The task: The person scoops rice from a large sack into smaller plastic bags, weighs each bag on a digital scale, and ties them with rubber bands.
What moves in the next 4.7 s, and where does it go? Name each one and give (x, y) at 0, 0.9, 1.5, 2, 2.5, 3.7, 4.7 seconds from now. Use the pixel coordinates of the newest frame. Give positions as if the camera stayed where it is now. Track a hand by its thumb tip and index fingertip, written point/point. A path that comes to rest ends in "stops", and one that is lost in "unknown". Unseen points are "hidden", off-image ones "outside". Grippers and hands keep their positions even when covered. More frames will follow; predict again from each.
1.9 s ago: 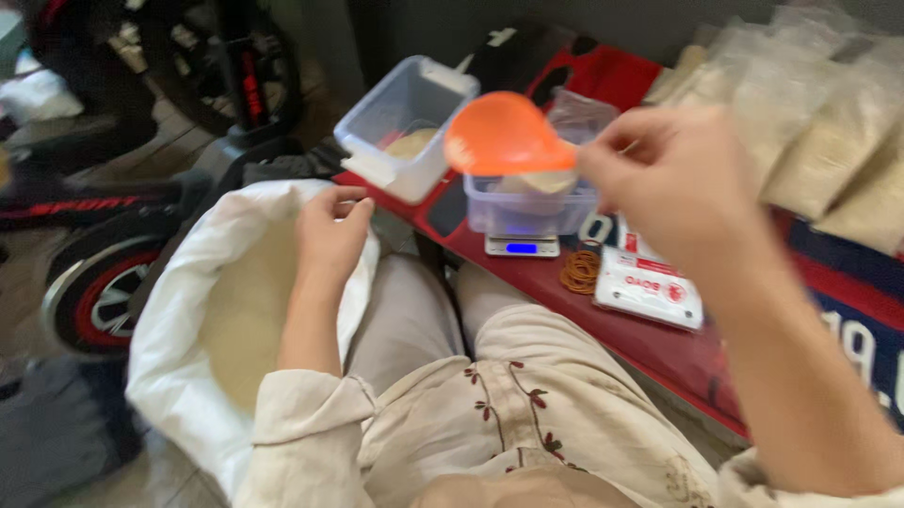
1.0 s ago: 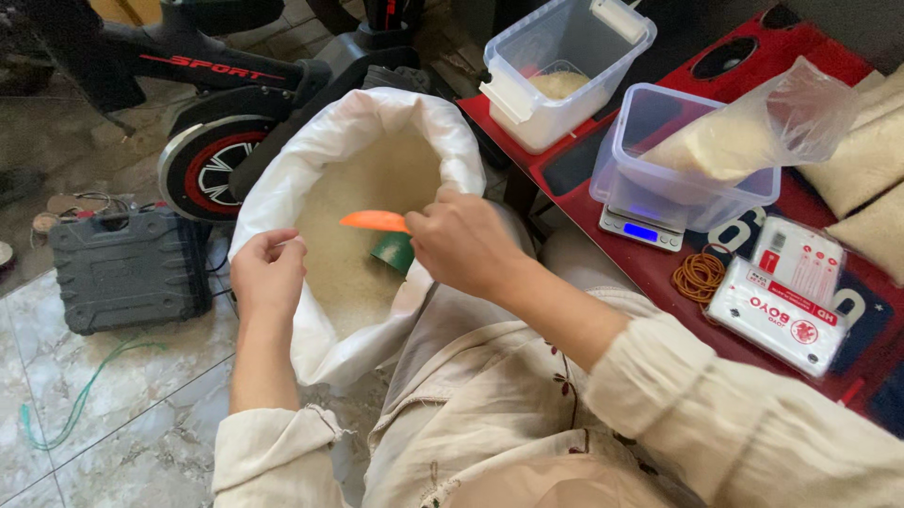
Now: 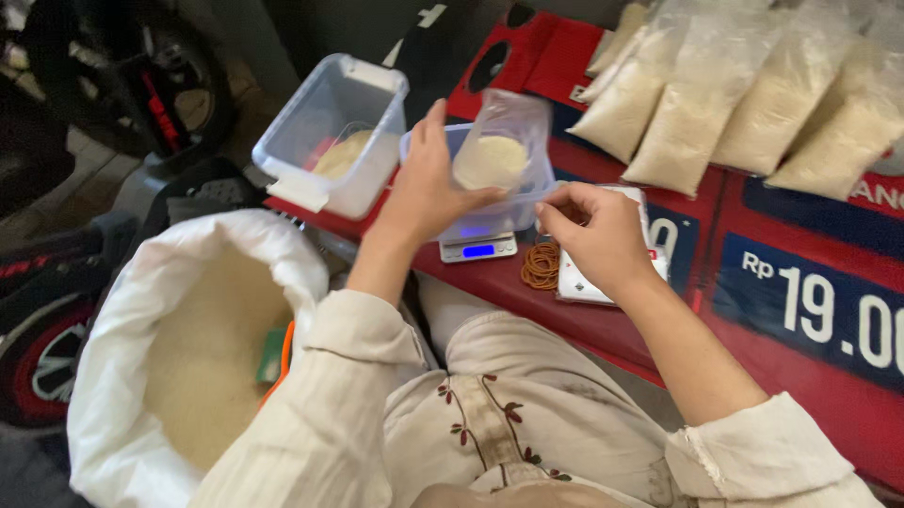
clear plastic bag filled with rice: (497, 150) (486, 66) (730, 135) (823, 78) (776, 86) (778, 72) (768, 95)
white and red BOYO pack of plastic bags: (600, 278) (600, 278) (600, 278) (600, 278) (600, 278) hidden (602, 257)
left hand: (501, 192)/(439, 103) (452, 82)/(455, 29) (705, 111)/(717, 104) (781, 99)/(763, 100) (776, 118)/(750, 97) (732, 147)/(713, 125) (571, 195)/(583, 180)
right hand: (540, 211)/(540, 213) (527, 170)/(545, 141) (653, 189)/(699, 144) (772, 140)/(813, 109) (754, 130)/(782, 95) (812, 54)/(804, 53) (621, 257)/(660, 210)

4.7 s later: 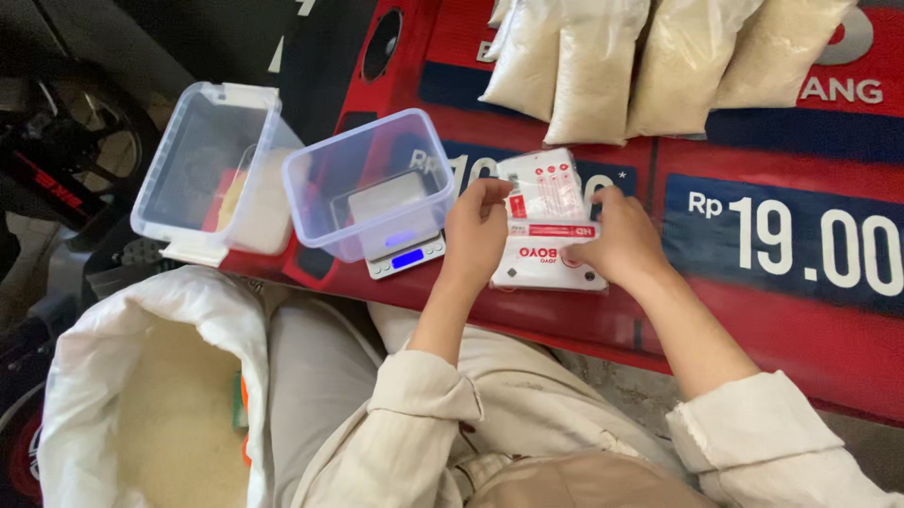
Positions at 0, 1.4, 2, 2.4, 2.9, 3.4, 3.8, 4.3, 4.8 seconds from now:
clear plastic bag: hidden (537, 226) (538, 219) (542, 228) (558, 230) (579, 214) (601, 213) (677, 203) (612, 218)
white and red BOYO pack of plastic bags: (551, 257) (559, 241) (555, 247) (557, 247) (558, 252) (557, 255) (562, 256) (575, 246) (572, 293)
left hand: (496, 207)/(507, 187) (572, 270)/(503, 177) (548, 239)/(524, 192) (545, 222)/(542, 200) (549, 215)/(547, 201) (555, 199)/(554, 202) (563, 206)/(556, 191) (612, 163)/(585, 175) (555, 154)/(570, 158)
right hand: (568, 256)/(599, 197) (558, 217)/(565, 202) (556, 227)/(558, 219) (555, 236)/(566, 225) (577, 218)/(578, 213) (625, 170)/(613, 174) (626, 164)/(615, 154) (741, 151)/(728, 147) (616, 153)/(618, 151)

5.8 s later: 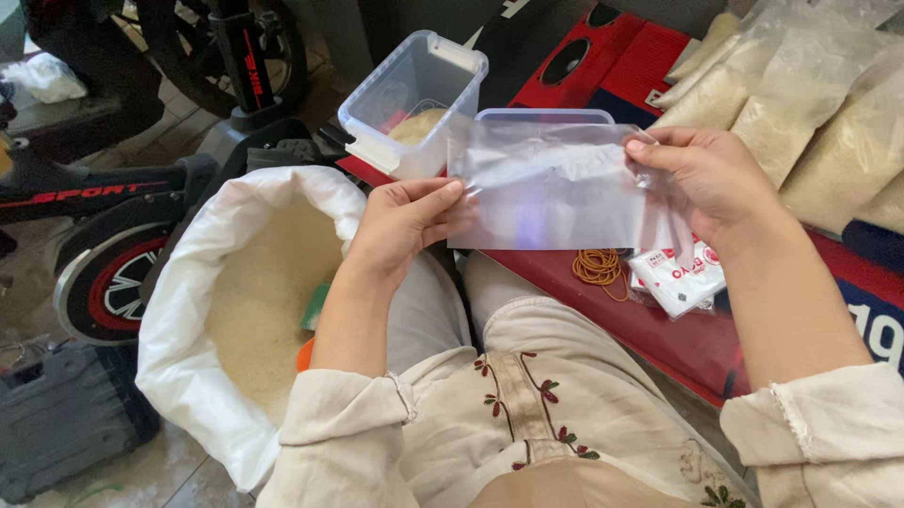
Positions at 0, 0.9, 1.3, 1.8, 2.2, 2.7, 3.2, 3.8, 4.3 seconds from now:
orange plastic scoop: (305, 356) (305, 356) (305, 356) (305, 356) (305, 356) (305, 356) (305, 356) (323, 334) (273, 236)
clear plastic bag: (551, 183) (280, 234) (235, 263) (259, 280) (266, 267) (235, 280) (260, 300) (131, 350) (178, 360)
left hand: (456, 185)/(466, 186) (238, 232)/(215, 257) (178, 267)/(182, 269) (223, 294)/(225, 298) (199, 281)/(220, 286) (195, 263)/(222, 266) (208, 281)/(224, 289) (54, 377)/(84, 381) (115, 365)/(134, 369)
right hand: (635, 146)/(626, 140) (290, 197)/(303, 185) (286, 255)/(304, 240) (278, 238)/(278, 255) (297, 204)/(278, 232) (254, 275)/(236, 265) (274, 291)/(251, 274) (343, 303)/(344, 299) (304, 234)/(304, 228)

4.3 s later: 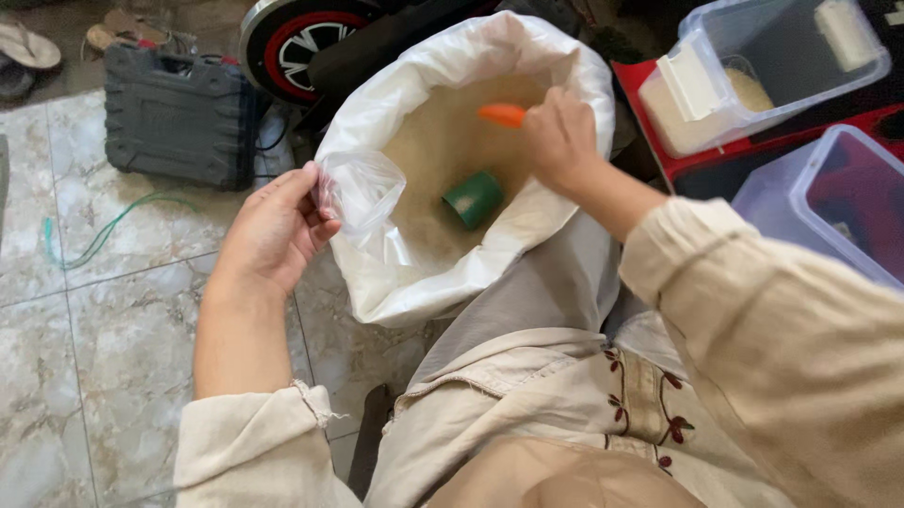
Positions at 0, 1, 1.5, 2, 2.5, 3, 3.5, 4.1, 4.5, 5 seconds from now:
orange plastic scoop: (503, 114) (522, 111) stops
clear plastic bag: (364, 198) (332, 213) (350, 213) (358, 211) (416, 176) (435, 175) (438, 165) (438, 170) (454, 174) (459, 184)
green plastic cup: (472, 199) (480, 193) (457, 180) (434, 245) (482, 165) (508, 143) (494, 133) (483, 129) (487, 114) (483, 108)
left hand: (309, 164)/(324, 181) (277, 176)/(286, 203) (300, 183)/(318, 199) (310, 183)/(326, 201) (363, 140)/(381, 157) (395, 151)/(406, 162) (405, 135)/(420, 147) (409, 136)/(427, 133) (426, 137)/(441, 123) (425, 136)/(443, 125)
right hand: (525, 129)/(525, 122) (481, 227)/(507, 175) (461, 209)/(479, 153) (436, 239)/(457, 196) (501, 158)/(525, 151) (524, 129)/(560, 131) (490, 124)/(589, 60) (469, 131)/(558, 49) (471, 120)/(560, 35) (470, 128)/(567, 3)

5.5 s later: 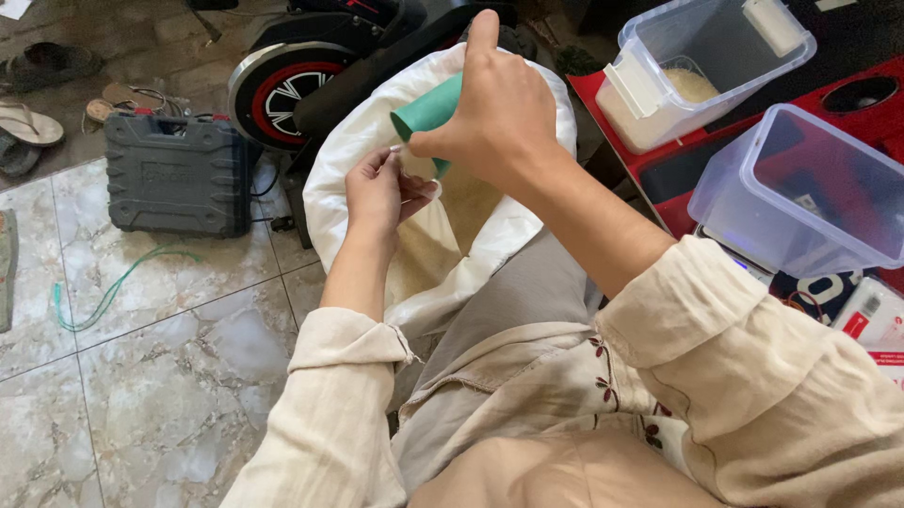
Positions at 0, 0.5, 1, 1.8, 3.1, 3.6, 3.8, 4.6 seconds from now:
clear plastic bag: (427, 205) (422, 206) (390, 212) (373, 230) (436, 214) (427, 219) stops
green plastic cup: (431, 119) (430, 118) (454, 189) (429, 256) (451, 129) (443, 113) stops
left hand: (392, 156)/(411, 148) (399, 151)/(409, 158) (360, 161)/(372, 160) (340, 184)/(352, 182) (400, 153)/(410, 141) (406, 156)/(415, 152) (404, 159)/(408, 156) (407, 151)/(415, 154)
right hand: (423, 140)/(481, 36) (423, 148)/(474, 49) (452, 188)/(494, 133) (441, 258)/(444, 224) (448, 134)/(498, 58) (442, 131)/(493, 35) (442, 136)/(494, 35) (438, 140)/(490, 34)

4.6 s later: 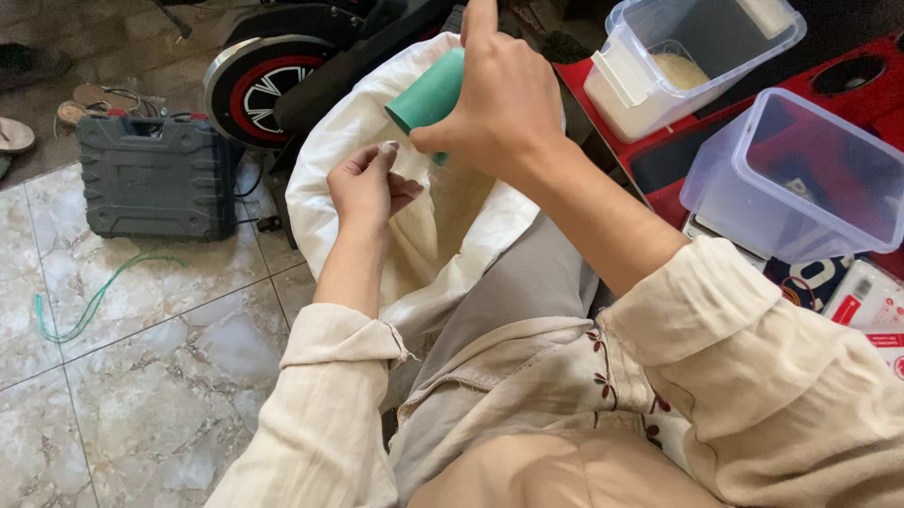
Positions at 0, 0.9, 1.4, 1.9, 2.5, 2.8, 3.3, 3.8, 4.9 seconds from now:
clear plastic bag: (412, 214) (370, 230) (378, 231) (419, 224) (416, 229) (418, 225) (401, 217) (405, 216) (448, 193)
green plastic cup: (429, 99) (430, 267) (442, 199) (443, 145) (427, 133) (435, 111) (461, 223) stops
left hand: (391, 145)/(399, 148) (335, 185)/(347, 184) (345, 173)/(355, 174) (382, 163)/(393, 163) (387, 161)/(391, 166) (382, 160)/(389, 161) (386, 155)/(398, 158) (392, 168)/(397, 168) (411, 154)/(415, 189)
right hand: (422, 132)/(471, 18) (437, 281)/(429, 228) (441, 187)/(472, 143) (436, 155)/(487, 86) (425, 161)/(469, 81) (427, 150)/(475, 64) (421, 177)/(431, 184) (421, 174)/(453, 171) (472, 151)/(477, 176)

